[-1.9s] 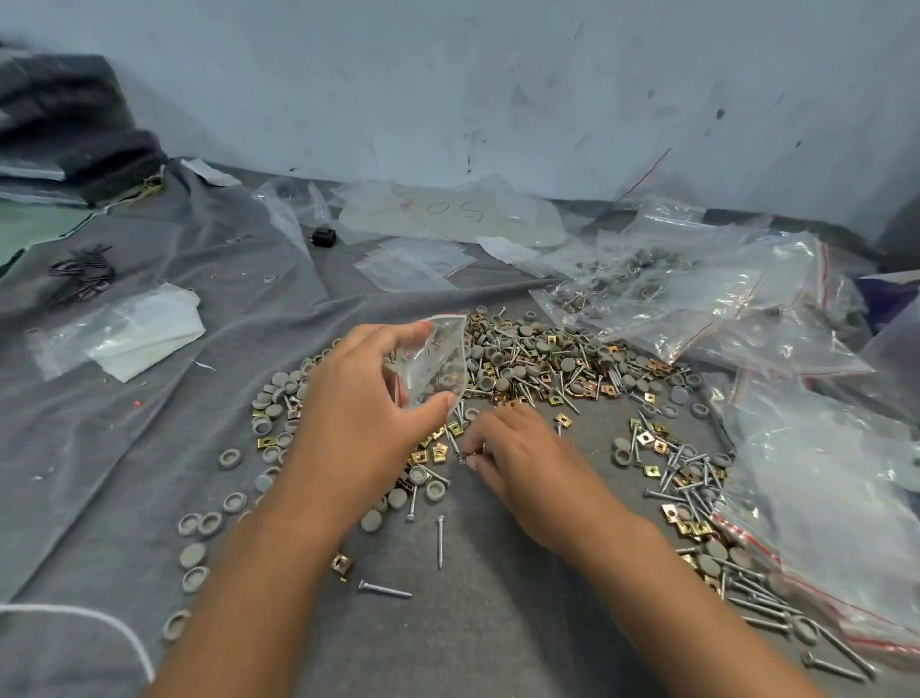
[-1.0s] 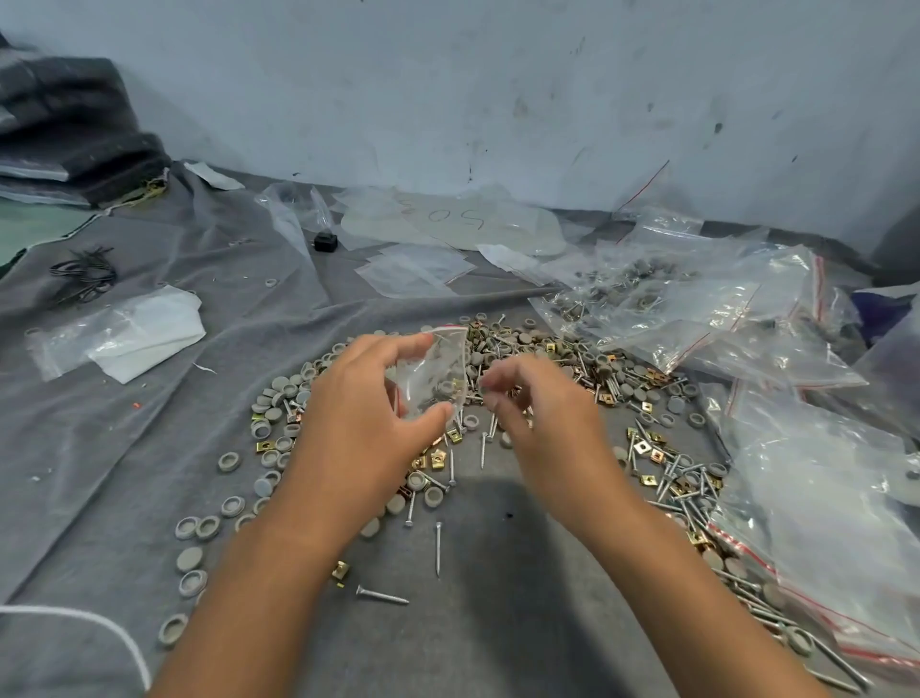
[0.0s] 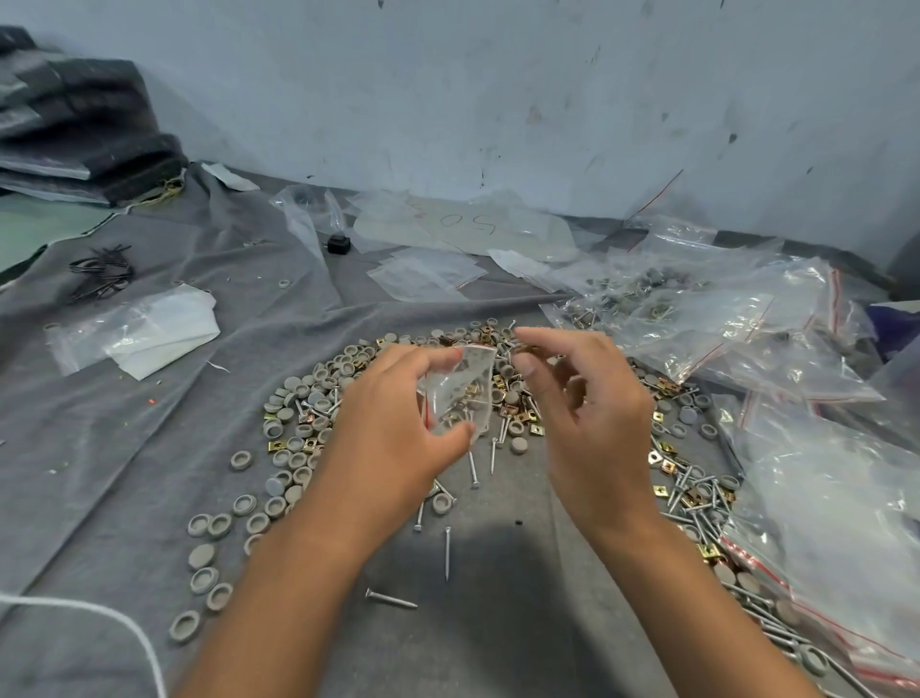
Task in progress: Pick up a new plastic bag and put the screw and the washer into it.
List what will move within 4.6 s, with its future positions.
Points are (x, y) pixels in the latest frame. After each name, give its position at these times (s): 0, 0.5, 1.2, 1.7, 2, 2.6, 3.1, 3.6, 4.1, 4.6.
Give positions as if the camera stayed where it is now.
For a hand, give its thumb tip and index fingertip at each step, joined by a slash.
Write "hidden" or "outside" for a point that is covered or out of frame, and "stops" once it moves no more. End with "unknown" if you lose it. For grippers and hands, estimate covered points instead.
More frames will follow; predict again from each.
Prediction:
clear zip bag with red strip: (461, 393) (435, 366) (434, 365) (432, 367) (462, 392) (489, 396) (552, 428) (561, 414) (549, 422) (546, 429)
left hand: (477, 423)/(467, 348) (445, 393)/(432, 328) (442, 390)/(428, 327) (443, 391)/(429, 329) (477, 423)/(472, 346) (508, 403)/(503, 354) (508, 438)/(517, 390) (484, 378)/(467, 337) (491, 378)/(468, 336) (512, 390)/(478, 339)
right hand: (521, 352)/(517, 333) (442, 461)/(431, 449) (451, 482)/(432, 464) (450, 491)/(449, 478) (501, 351)/(515, 329) (522, 376)/(508, 344) (587, 359)/(578, 365) (621, 354)/(608, 357) (593, 365)/(583, 366) (572, 379)/(570, 376)

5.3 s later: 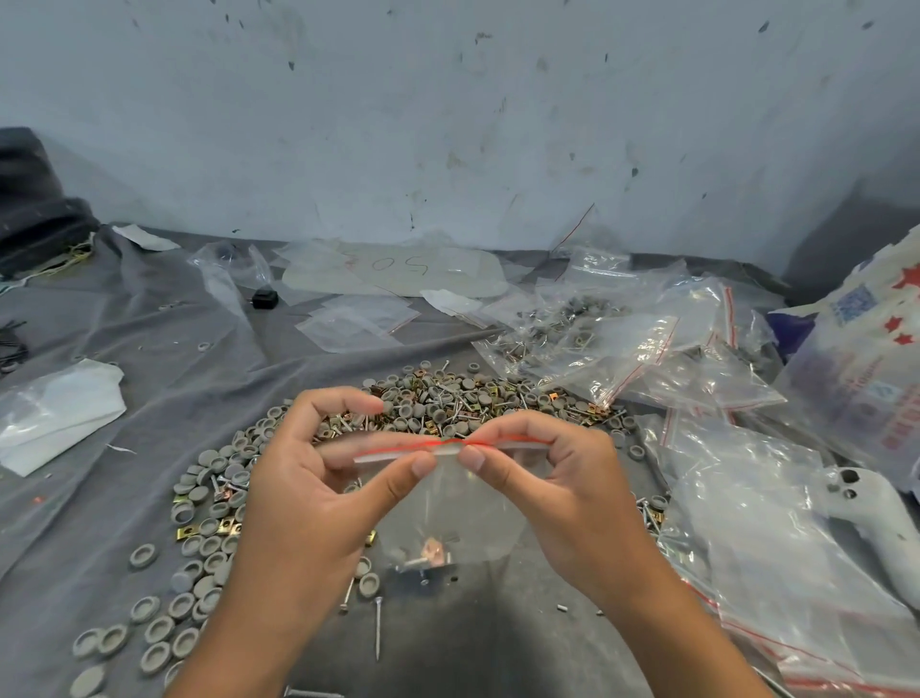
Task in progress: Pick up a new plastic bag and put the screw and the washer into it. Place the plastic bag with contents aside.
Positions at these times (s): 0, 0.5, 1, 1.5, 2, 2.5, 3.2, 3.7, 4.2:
clear zip bag with red strip: (447, 507) (446, 506) (546, 303) (594, 366) stops
clear zip bag with red strip: hidden hidden hidden (721, 445) (608, 398) (399, 424) (421, 440) (411, 410) (430, 467)
left hand: (429, 470)/(382, 417) (428, 462)/(410, 391) (361, 412)/(342, 361) (396, 427)/(373, 376) (446, 438)/(465, 449) (383, 437)/(431, 434) (400, 450)/(440, 469) (398, 453)/(401, 431) (380, 496)/(425, 469)
right hand: (462, 454)/(462, 446) (463, 443)/(463, 445) (587, 229)/(582, 255) (704, 424)/(708, 415) (647, 401)/(649, 375) (377, 497)/(389, 490) (420, 483)/(428, 510) (418, 509)/(425, 542) (634, 528)/(624, 491)

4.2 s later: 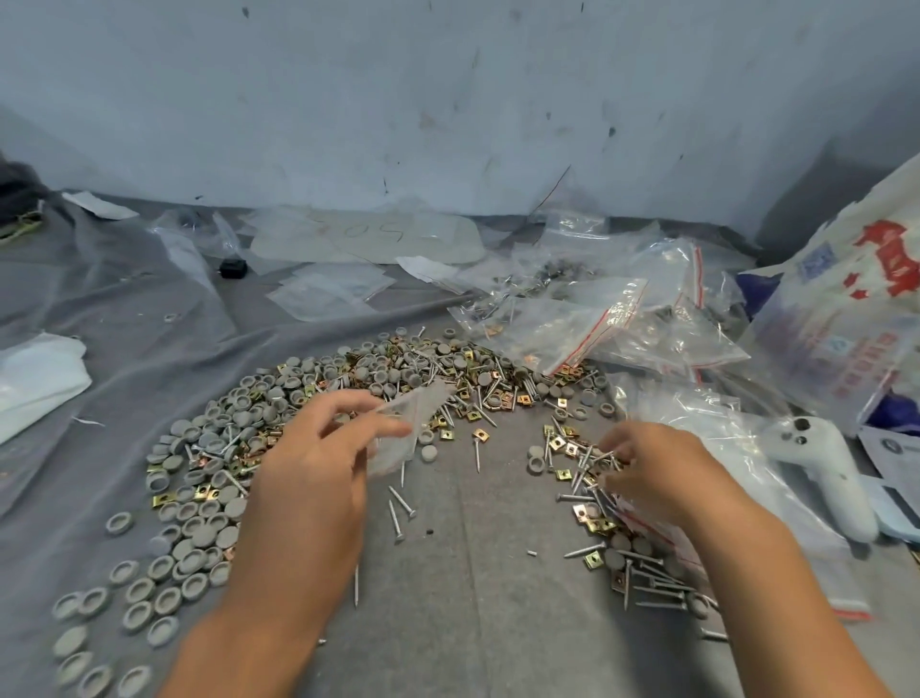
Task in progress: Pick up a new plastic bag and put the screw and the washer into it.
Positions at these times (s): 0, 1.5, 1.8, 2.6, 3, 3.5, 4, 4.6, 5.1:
clear zip bag with red strip: (401, 427) (427, 447) (425, 447) (424, 450) stops
silver screw: (604, 461) (433, 470) (429, 467) (426, 470) (432, 477) stops
silver screw: hidden hidden hidden (544, 478) (448, 461) hidden hidden hidden hidden
silver screw: hidden hidden hidden hidden hidden hidden (568, 479) (566, 427) (540, 408)
left hand: (353, 457)/(396, 429) (451, 485)/(439, 429) (448, 487)/(435, 425) (450, 489)/(435, 427) (458, 495)/(447, 436) (448, 484)/(437, 427) (451, 488)/(438, 427) (449, 485)/(436, 421) (452, 486)/(440, 428)
right hand: (601, 480)/(593, 446) (511, 425)/(509, 408) (562, 489)/(555, 472) (546, 465)/(554, 476) (452, 464)/(439, 455) (544, 444)/(540, 431) (551, 496)/(547, 476) (559, 440)/(557, 426) (542, 418)/(539, 405)

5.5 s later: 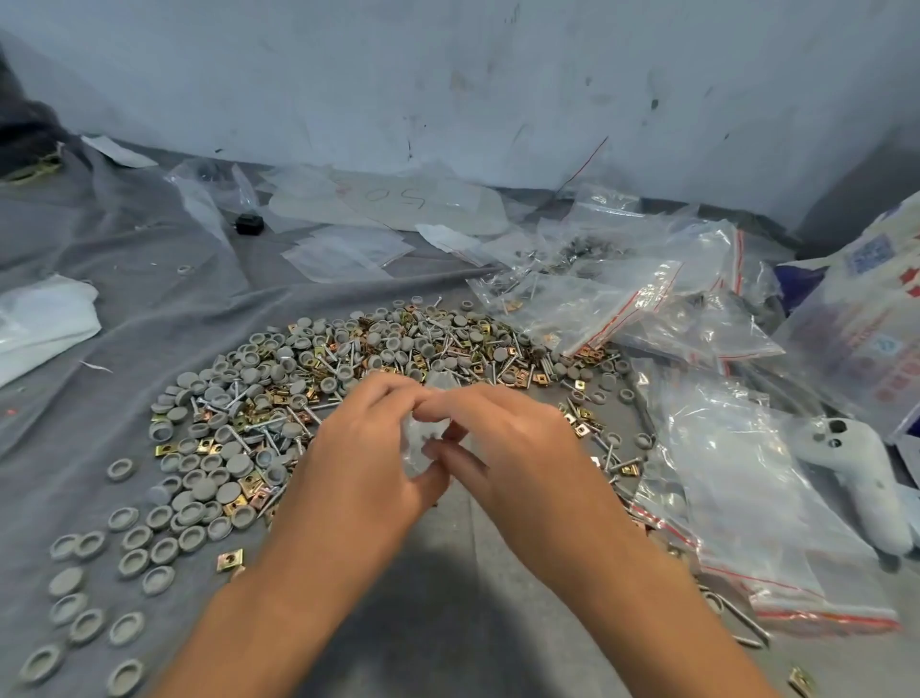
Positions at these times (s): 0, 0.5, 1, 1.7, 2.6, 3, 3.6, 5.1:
gray round washer cap: (531, 441) (526, 441) (425, 450) hidden hidden hidden hidden hidden
left hand: (453, 460)/(452, 409) (454, 453)/(450, 388) (456, 455)/(450, 392) (443, 437)/(436, 376) (442, 429)/(429, 373) (436, 429)/(422, 369) (448, 435)/(433, 379) (457, 438)/(442, 379)
right hand: (436, 445)/(420, 418) (516, 442)/(514, 429) (427, 426)/(425, 411) (398, 344)/(397, 341) (407, 363)/(402, 350) (406, 361)/(399, 359) (413, 395)/(415, 380) (456, 367)/(451, 361)

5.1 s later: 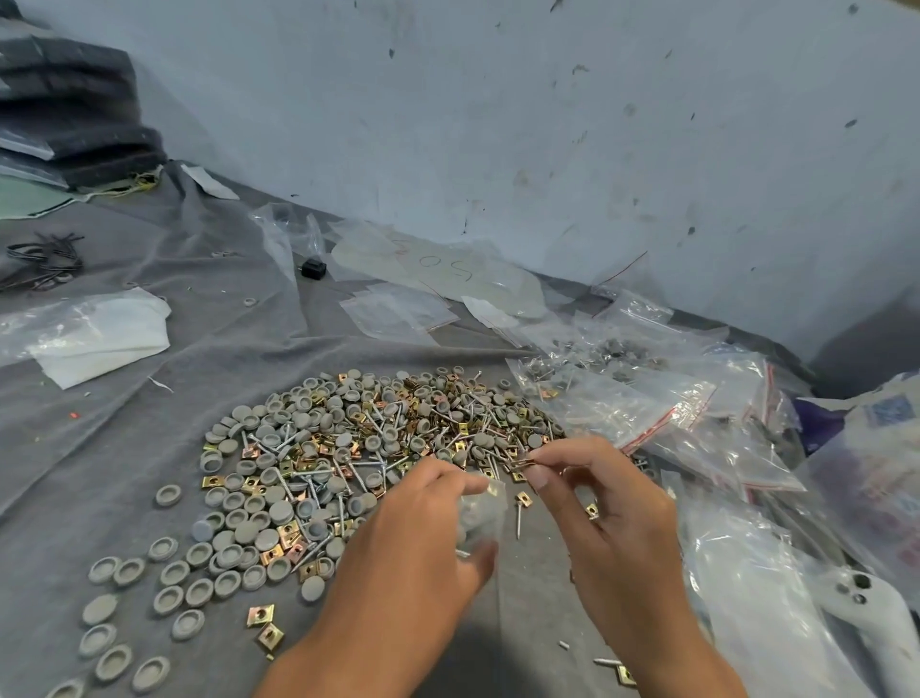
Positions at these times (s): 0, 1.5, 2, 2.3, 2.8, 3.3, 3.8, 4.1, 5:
clear zip bag with red strip: (483, 518) (492, 555) (484, 543) (475, 529) (476, 534) (482, 535) (491, 535) stops
square brass clip washer: (523, 498) (515, 479) (509, 466) (512, 518) (492, 519) hidden hidden hidden hidden
left hand: (507, 530)/(499, 466) (520, 587)/(515, 513) (508, 567)/(500, 507) (514, 550)/(502, 488) (512, 554)/(506, 490) (515, 560)/(510, 492) (515, 553)/(515, 495) (515, 553)/(512, 491) (513, 561)/(512, 498)
right hand: (534, 468)/(530, 461) (510, 483)/(507, 481) (505, 472)/(505, 466) (483, 529)/(496, 503) (483, 542)/(496, 511) (497, 525)/(516, 490) (483, 472)/(479, 445) (484, 477)/(480, 459) (505, 482)/(506, 473)

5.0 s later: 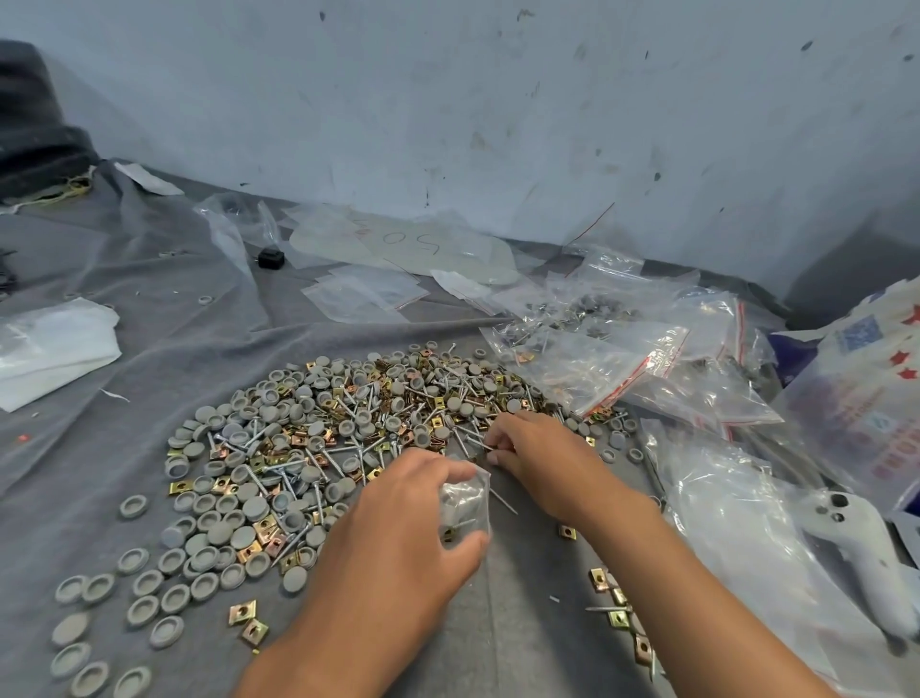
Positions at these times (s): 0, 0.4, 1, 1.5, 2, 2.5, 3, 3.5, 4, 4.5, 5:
clear zip bag with red strip: (466, 507) (465, 507) (463, 508) (465, 493) (498, 505) (489, 505) (485, 524) (489, 528) (488, 534) (489, 534) (506, 521)
square brass clip washer: hidden (477, 457) (474, 478) hidden hidden hidden hidden hidden hidden hidden hidden
left hand: (491, 526)/(486, 464) (492, 529)/(484, 464) (494, 527)/(480, 457) (488, 487)/(492, 459) (451, 462)/(427, 404) (476, 462)/(450, 406) (487, 477)/(463, 419) (493, 478)/(474, 418) (493, 486)/(467, 435) (493, 492)/(466, 444) (486, 477)/(421, 444)
right hand: (485, 450)/(486, 440) (485, 448)/(466, 437) (479, 482)/(466, 474) (492, 481)/(472, 454) (547, 449)/(538, 449) (545, 454)/(538, 451) (531, 466)/(523, 460) (525, 475)/(510, 467) (503, 481)/(498, 481) (504, 482)/(490, 473) (522, 467)/(512, 458)

